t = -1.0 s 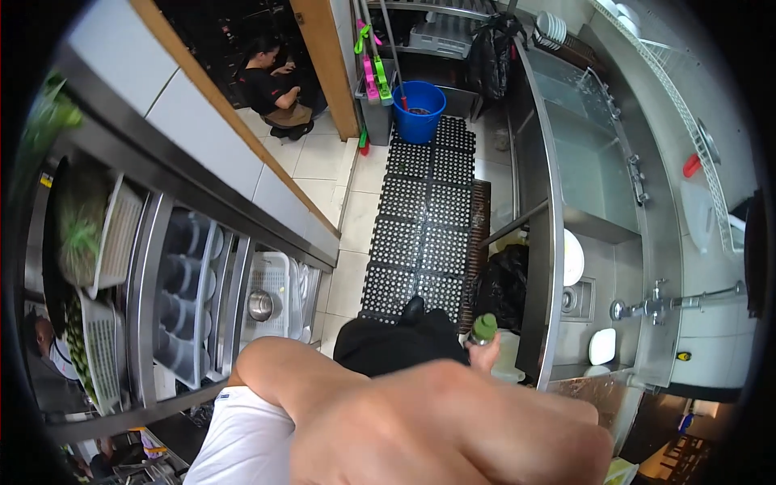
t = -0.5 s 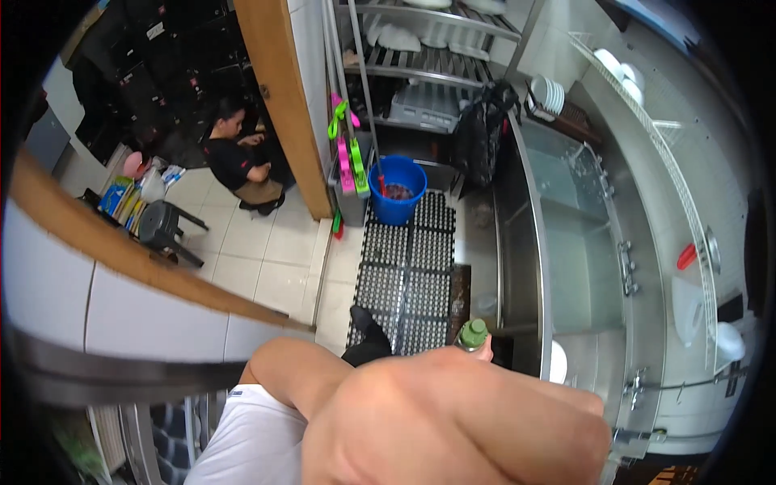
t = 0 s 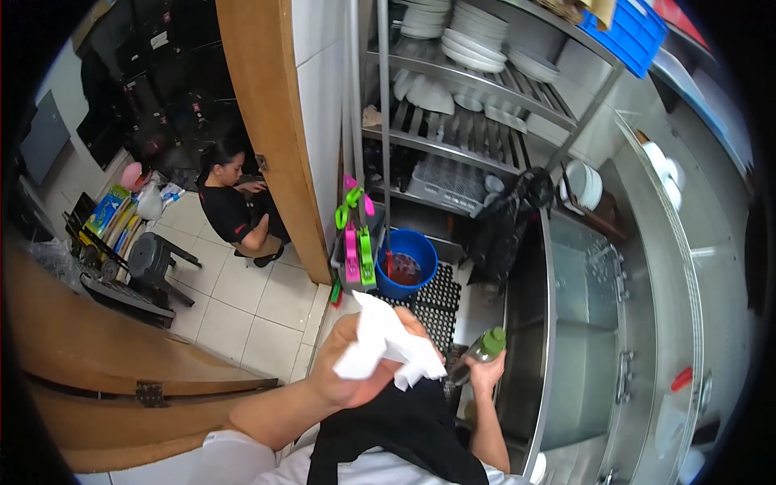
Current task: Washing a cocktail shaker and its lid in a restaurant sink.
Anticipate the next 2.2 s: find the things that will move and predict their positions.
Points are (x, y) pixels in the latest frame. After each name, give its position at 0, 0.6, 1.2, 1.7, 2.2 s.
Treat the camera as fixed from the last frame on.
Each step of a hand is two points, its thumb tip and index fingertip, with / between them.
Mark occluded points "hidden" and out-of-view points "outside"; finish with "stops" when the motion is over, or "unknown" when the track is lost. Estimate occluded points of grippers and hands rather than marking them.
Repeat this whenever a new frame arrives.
clear bottle with green cap: (478, 356) (427, 21) hidden hidden hidden
white paper tissue: (386, 343) (306, 285) (352, 134) (282, 212) (248, 259)
left hand: (356, 325)/(413, 329) (290, 288)/(296, 270) (348, 118)/(379, 97) (225, 163)/(258, 120) (238, 270)/(247, 236)
right hand: (466, 356)/(491, 345) (413, 20)/(432, 9) (389, 9)/(393, 2) (403, 18)/(408, 14) (419, 118)/(425, 111)

